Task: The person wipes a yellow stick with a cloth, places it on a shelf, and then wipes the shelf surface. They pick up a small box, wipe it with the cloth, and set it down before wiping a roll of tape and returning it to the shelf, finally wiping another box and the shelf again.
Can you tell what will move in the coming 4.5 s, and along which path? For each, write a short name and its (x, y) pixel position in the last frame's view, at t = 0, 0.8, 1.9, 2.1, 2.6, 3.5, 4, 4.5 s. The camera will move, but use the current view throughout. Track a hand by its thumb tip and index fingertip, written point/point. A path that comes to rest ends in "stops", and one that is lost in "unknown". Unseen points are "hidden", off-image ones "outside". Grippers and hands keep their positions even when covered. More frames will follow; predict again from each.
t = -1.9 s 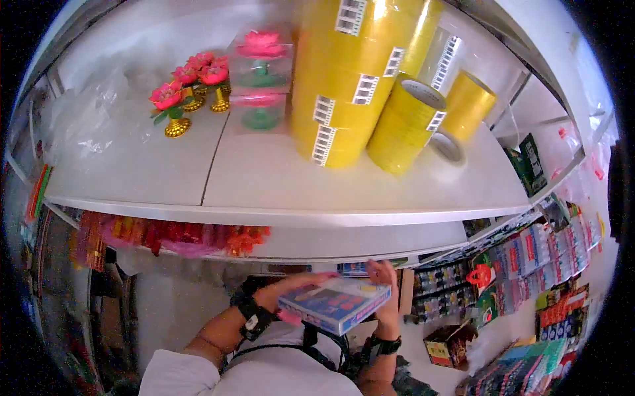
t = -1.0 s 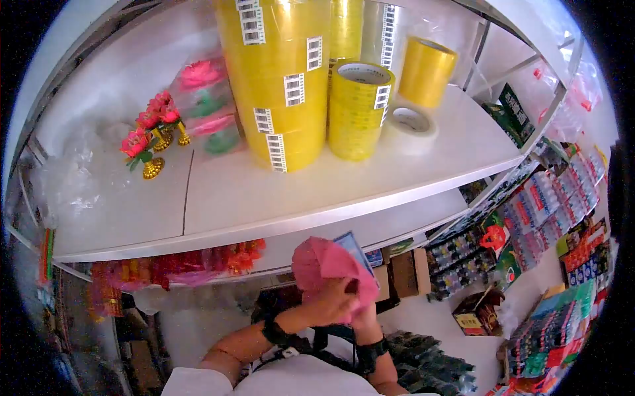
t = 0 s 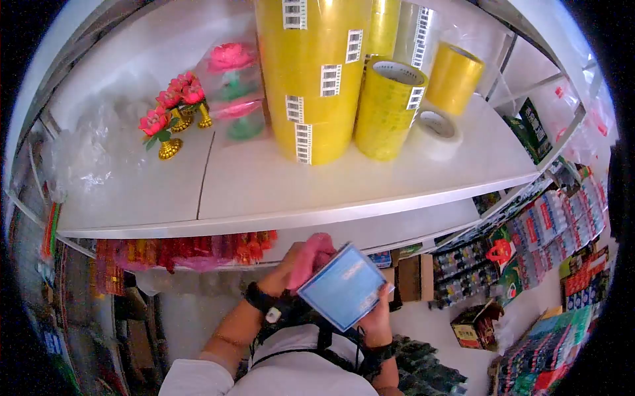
flat blue box: (343, 286) (350, 284) (365, 259) (356, 255) (322, 292) (323, 277) (308, 284) (348, 293)
pink cloth: (311, 258) (307, 286) (301, 266) (319, 280) (289, 293) (287, 289) (261, 269) (276, 270)
left hand: (330, 251)/(333, 254) (312, 261)/(322, 262) (307, 262)/(310, 240) (331, 264)/(331, 248) (291, 272)/(289, 277) (289, 271)/(286, 263) (261, 263)/(262, 258) (245, 256)/(254, 252)
right hand: (388, 284)/(364, 274) (384, 269)/(364, 264) (400, 267)/(382, 253) (382, 270)/(369, 257) (363, 289)/(344, 272) (344, 277)/(343, 268) (343, 291)/(310, 307) (363, 304)/(363, 290)

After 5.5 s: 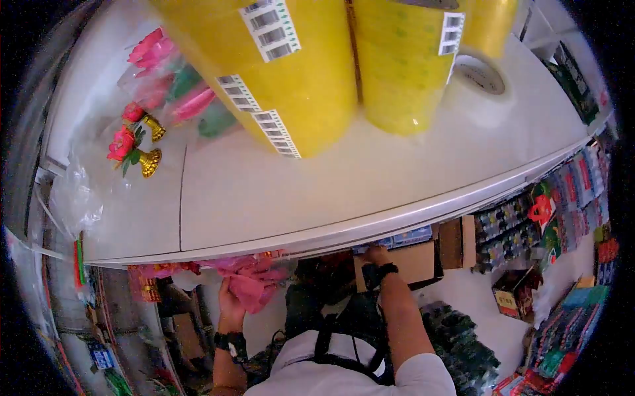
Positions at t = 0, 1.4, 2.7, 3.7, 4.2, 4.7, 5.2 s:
pink cloth: (252, 280) (308, 325) outside (334, 314) (331, 308) (329, 300) (352, 288)
yellow tape roll: (410, 22) (410, 22) (435, 327) (372, 328) (374, 317) (376, 279) (411, 252)
left hand: (226, 277)/(236, 268) (285, 320)/(317, 298) outside (367, 316)/(374, 303) (352, 296)/(374, 290) (343, 280)/(364, 263) (359, 278)/(368, 276)
right hand: (361, 259)/(364, 250) (328, 280)/(328, 265) (431, 394)/(440, 354) (368, 347)/(375, 337) (389, 342)/(386, 328) (380, 309)/(378, 295) (396, 283)/(396, 276)

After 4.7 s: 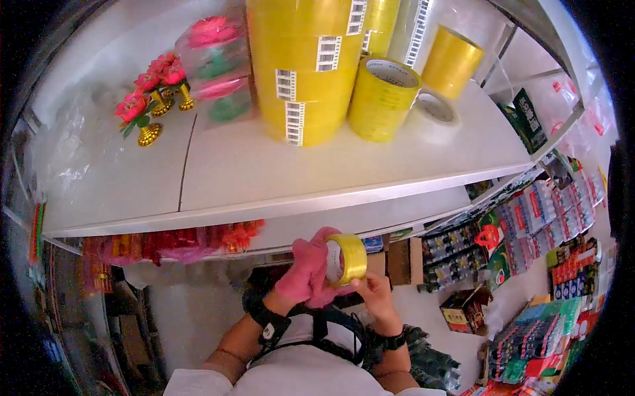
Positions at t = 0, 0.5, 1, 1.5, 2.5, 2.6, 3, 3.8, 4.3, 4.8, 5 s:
pink cloth: (310, 269) (321, 272) (317, 260) (311, 260) (292, 263) (290, 260) (282, 274) (266, 277) (276, 276) (265, 278) (287, 268)
yellow tape roll: (345, 259) (374, 237) (354, 250) (353, 251) (335, 270) (332, 279) (446, 239) (484, 141) stops
yellow tape roll: (388, 84) (388, 84) (388, 84) (388, 84) (388, 84) (388, 84) (388, 84) (388, 84) (388, 84) (396, 243) (364, 273)
left hand: (324, 247)/(338, 239) (328, 262)/(334, 263) (341, 258)/(336, 232) (337, 261)/(333, 239) (334, 299)/(334, 245) (319, 286)/(312, 255) (280, 244)/(284, 253) (259, 255)/(264, 262) (275, 261)/(280, 265) (298, 284)/(285, 276) (321, 273)/(312, 267)
right hand: (351, 283)/(347, 272) (363, 261)/(362, 256) (348, 266)/(341, 258) (351, 265)/(343, 248) (365, 262)/(336, 253) (363, 268)/(340, 263) (465, 248)/(443, 241) (487, 152)/(485, 148) (405, 112)/(407, 78) (400, 291)/(411, 268) (370, 306)/(378, 282)

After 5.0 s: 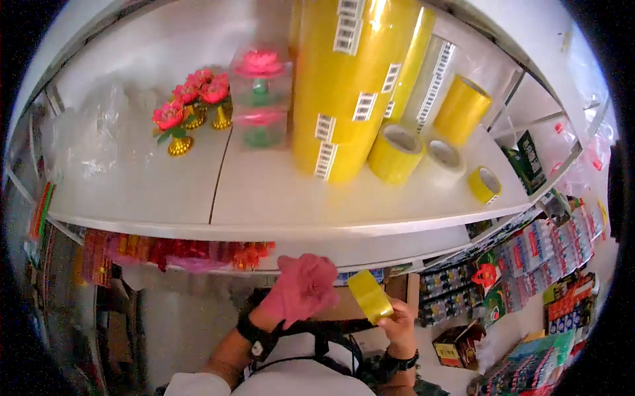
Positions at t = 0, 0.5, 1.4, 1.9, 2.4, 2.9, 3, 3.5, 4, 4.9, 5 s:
pink cloth: (302, 287) (328, 295) (300, 285) (296, 280) (299, 288) (300, 288) (306, 286) stops
yellow tape roll: (370, 296) (361, 311) (332, 289) (328, 285) (332, 267) (331, 286) (336, 289) (331, 288) (341, 278) (332, 275) (332, 276)
left hand: (332, 294)/(325, 288) (349, 305)/(353, 289) (327, 306)/(334, 266) (323, 300)/(330, 261) (308, 300)/(315, 263) (329, 304)/(332, 269) (332, 308)/(338, 268) (337, 302)/(333, 267) (343, 292)/(337, 266) (331, 277)/(325, 265) (323, 278)/(315, 267)
right hand: (374, 325)/(382, 305) (362, 306)/(365, 306) (363, 276)/(349, 269) (339, 284)/(340, 266) (329, 274)/(319, 273) (339, 288)/(341, 269) (343, 282)/(347, 266) (339, 288)/(345, 268) (348, 277)/(344, 270) (332, 290)/(324, 285) (324, 296)/(321, 291)

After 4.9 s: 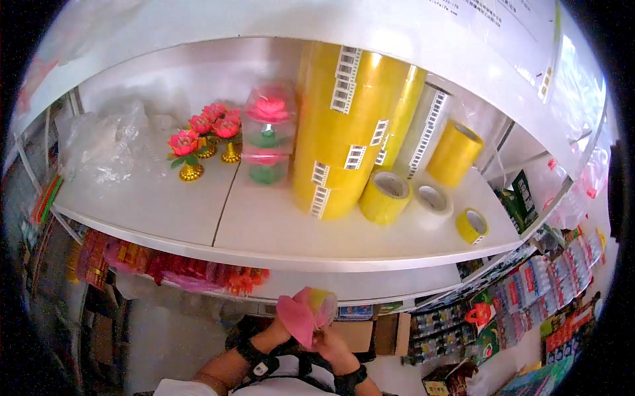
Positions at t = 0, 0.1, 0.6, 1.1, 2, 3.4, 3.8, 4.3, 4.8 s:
pink cloth: (297, 316) (296, 315) (295, 315) (279, 313) (261, 322) (266, 319) (279, 321) (263, 323) (269, 322)
yellow tape roll: (472, 226) (472, 226) (472, 226) (472, 226) (472, 226) (471, 225) (473, 186) (401, 155) (403, 158)
yellow tape roll: (319, 306) (320, 308) (319, 308) (339, 322) (401, 176) stops
left hand: (318, 306)/(313, 296) (311, 306)/(304, 296) (322, 312)/(309, 293) (279, 292)/(292, 304) (253, 292)/(270, 316) (265, 295)/(278, 321) (278, 297)/(292, 320) (258, 299)/(275, 321) (266, 297)/(284, 320)
right hand: (318, 318)/(312, 314) (310, 324)/(308, 320) (308, 327)/(315, 309) (349, 317)/(354, 297) (411, 175)/(412, 178) (468, 238)/(474, 229) (472, 208)/(477, 194) (399, 162)/(405, 149) (400, 162)/(397, 156)

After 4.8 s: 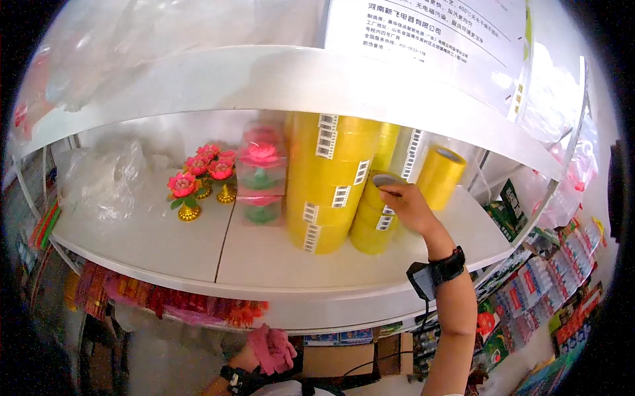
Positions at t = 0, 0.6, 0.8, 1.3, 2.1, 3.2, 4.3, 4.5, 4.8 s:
right hand: (383, 195)/(380, 190) (379, 196)/(378, 190) (380, 196)/(380, 191) (385, 210)/(384, 189) (388, 220)/(384, 198) (395, 215)/(388, 199) (393, 222)/(381, 199) (391, 221)/(381, 197) (424, 199)/(427, 177)

